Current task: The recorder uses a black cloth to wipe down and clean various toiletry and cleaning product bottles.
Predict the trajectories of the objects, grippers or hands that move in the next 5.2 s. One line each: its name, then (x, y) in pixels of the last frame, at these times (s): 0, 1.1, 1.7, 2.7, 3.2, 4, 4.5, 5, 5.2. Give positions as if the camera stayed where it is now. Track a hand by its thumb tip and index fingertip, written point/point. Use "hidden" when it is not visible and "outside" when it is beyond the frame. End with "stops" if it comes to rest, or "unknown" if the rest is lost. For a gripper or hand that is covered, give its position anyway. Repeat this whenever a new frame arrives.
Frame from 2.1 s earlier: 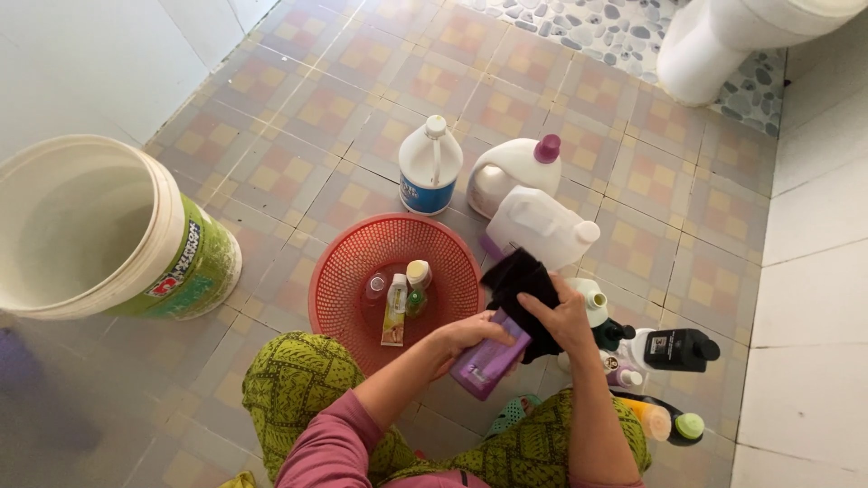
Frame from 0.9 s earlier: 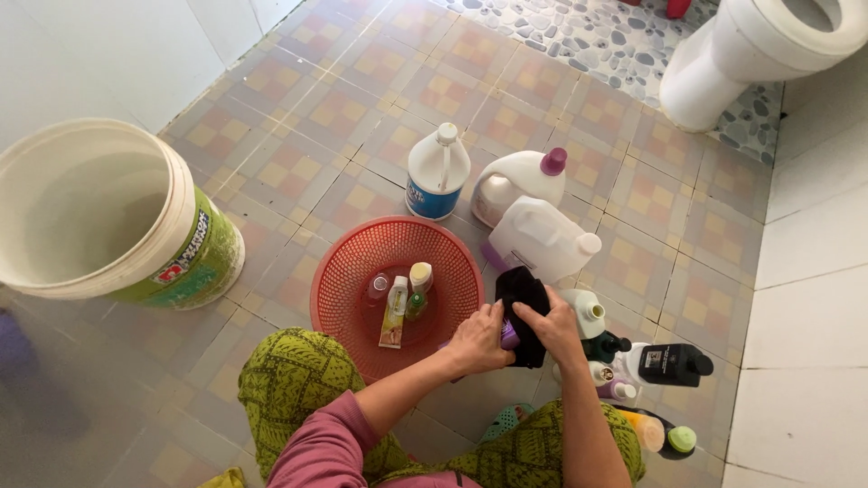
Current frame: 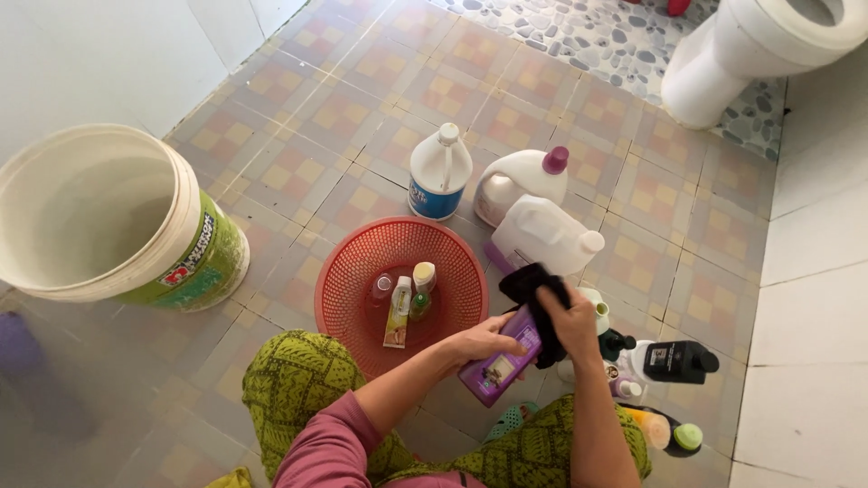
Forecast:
purple shampoo bottle: (503, 354) (499, 317) (507, 315) (493, 293) (500, 307) (470, 282) (478, 288) (487, 299) (492, 307)
black cloth: (538, 305) (505, 281) (512, 288) (484, 337) (490, 338) (481, 340) (480, 368) (506, 314) (493, 338)
left hand: (522, 353)/(530, 329) (509, 328)/(507, 287) (513, 328)/(500, 274) (481, 275)/(483, 252) (503, 294)/(499, 282) (467, 269)/(465, 266) (486, 283)/(500, 284) (498, 295)/(502, 294) (496, 296)/(502, 302)
right hand: (541, 291)/(543, 287) (517, 303)/(523, 269) (532, 297)/(537, 266) (487, 323)/(494, 294) (510, 311)/(512, 294) (476, 326)/(481, 315) (495, 322)/(493, 331) (506, 315)/(503, 303) (489, 320)/(493, 303)

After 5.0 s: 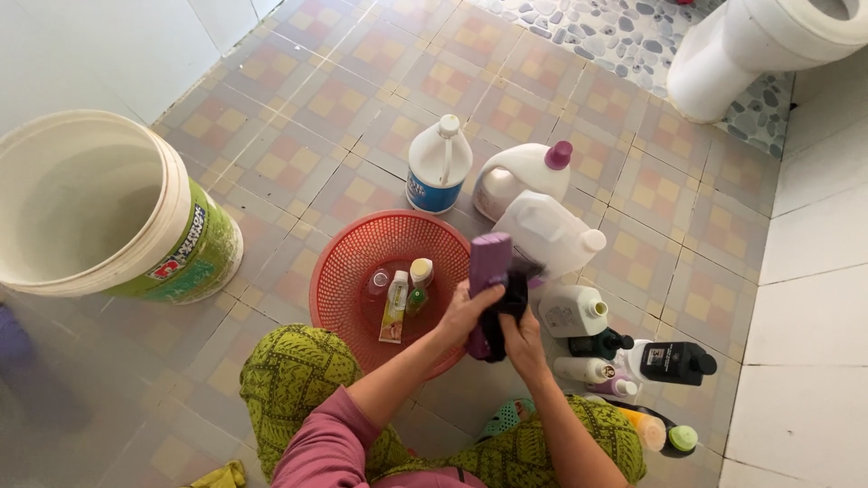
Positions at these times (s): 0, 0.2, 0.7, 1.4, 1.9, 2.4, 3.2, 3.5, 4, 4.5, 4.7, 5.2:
purple shampoo bottle: (487, 294) (491, 301) (529, 302) (498, 285) (476, 279) (477, 274) (460, 261) (450, 255) (476, 260) (462, 274) (469, 275) (469, 278)
black cloth: (505, 309) (492, 333) (474, 341) (483, 323) (470, 312) (467, 303) (470, 289) (461, 280) (482, 283) (445, 262) (453, 262) (452, 275)
left hand: (498, 290)/(501, 289) (495, 291)/(501, 297) (483, 294)/(489, 289) (494, 291)/(501, 290) (465, 280)/(479, 284) (467, 270)/(480, 275) (455, 259)/(461, 255) (442, 255)/(447, 250) (469, 267)/(469, 255) (420, 234)/(437, 227) (424, 249)/(447, 236) (426, 240)/(447, 238)
right hand: (505, 310)/(502, 298) (488, 315)/(492, 297) (532, 316)/(529, 299) (511, 290)/(520, 276) (483, 307)/(505, 269) (475, 313)/(503, 271) (495, 300)/(515, 283) (487, 304)/(501, 300) (494, 300)/(508, 283) (478, 314)/(493, 286) (482, 311)/(502, 280) (474, 316)/(498, 279)

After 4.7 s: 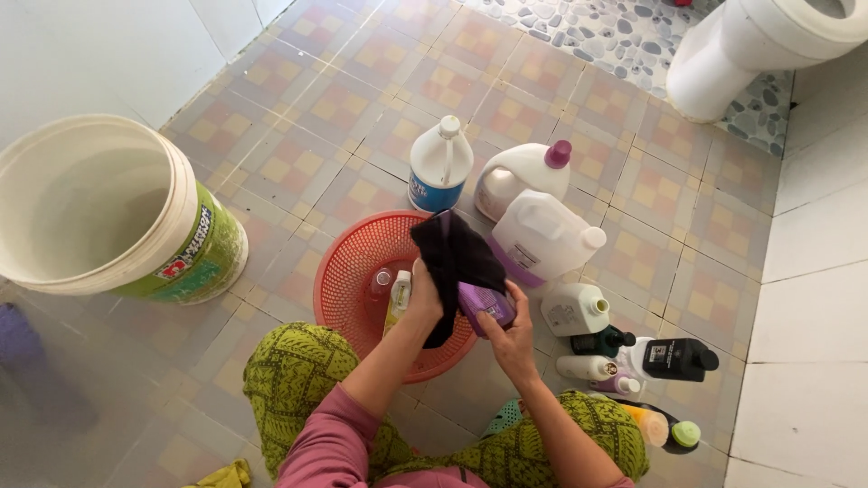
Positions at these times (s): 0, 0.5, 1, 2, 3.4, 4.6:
purple shampoo bottle: (469, 277) (468, 280) (472, 280) (509, 265) (479, 295) (415, 267)
black cloth: (453, 264) (452, 277) (459, 282) (481, 305) (501, 310) (508, 324)
left hand: (424, 252)/(447, 239) (426, 242)/(447, 241) (431, 251)/(455, 248) (495, 293)/(501, 282) (492, 285)/(487, 268) (432, 263)/(415, 248)
right hand: (482, 313)/(502, 282) (474, 318)/(497, 281) (475, 318)/(500, 282) (496, 317)/(519, 279) (507, 315)/(512, 282) (532, 303)/(539, 303)

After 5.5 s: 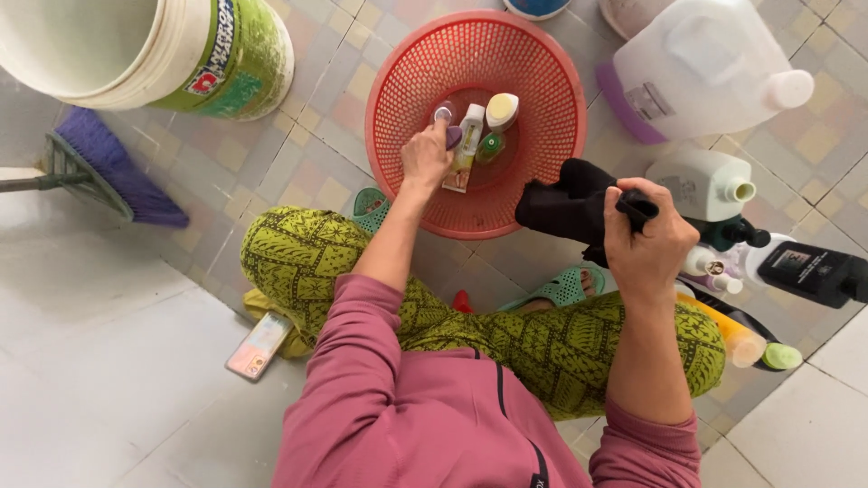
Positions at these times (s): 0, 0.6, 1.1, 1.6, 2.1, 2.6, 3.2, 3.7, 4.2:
purple shampoo bottle: (449, 138) (442, 129) (448, 131) (451, 136) (453, 136) (464, 152) stops
black cloth: (576, 207) (577, 207) (573, 205) (580, 205) (582, 206) (586, 212) (639, 231) (580, 256) (591, 273)
white uncapped bottle: (700, 184) (700, 184) (700, 184) (700, 184) (700, 184) (700, 184) (700, 184) (700, 184) (663, 187)
left hand: (451, 146)/(441, 128) (441, 138)/(427, 122) (446, 151)/(423, 134) (441, 151)/(427, 142) (449, 151)/(426, 139) (456, 167)/(434, 153) (543, 203)/(540, 173) (656, 186)/(707, 170) (670, 199)/(707, 189)
right hand: (611, 187)/(628, 182) (604, 190)/(620, 184) (598, 192)/(616, 184) (598, 195)/(618, 184) (591, 195)/(610, 187) (592, 198)/(610, 190) (617, 250)/(637, 225) (515, 284)/(518, 280) (516, 289)/(516, 272)

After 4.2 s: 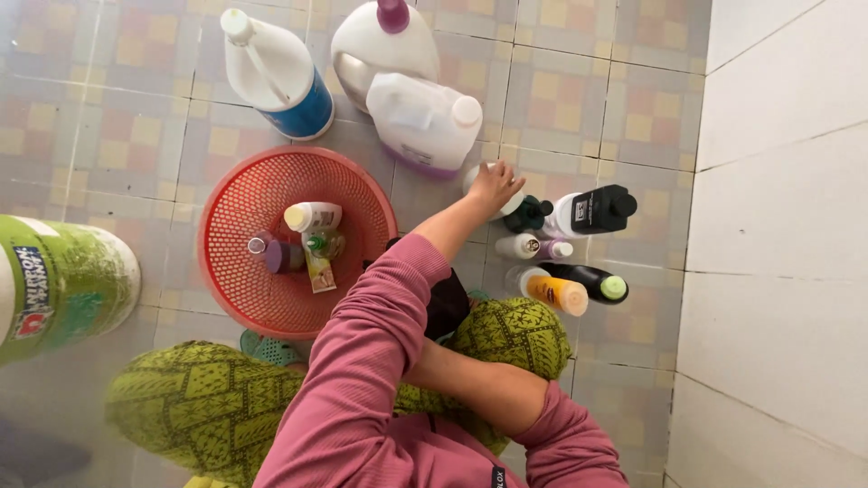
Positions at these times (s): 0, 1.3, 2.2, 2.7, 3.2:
black cloth: (442, 298) (451, 237) (341, 271) (370, 271) (358, 276)
white uncapped bottle: (494, 190) (357, 194) (272, 200) (333, 227) (342, 241)
left hand: (503, 197)/(525, 175) (272, 232)/(246, 192) (245, 219)/(232, 207) (325, 247)/(276, 207) (330, 254)/(286, 212)
right hand: (384, 346)/(380, 330) (487, 198)/(487, 162) (340, 287)/(315, 264) (343, 259)/(320, 231) (333, 266)/(308, 237)

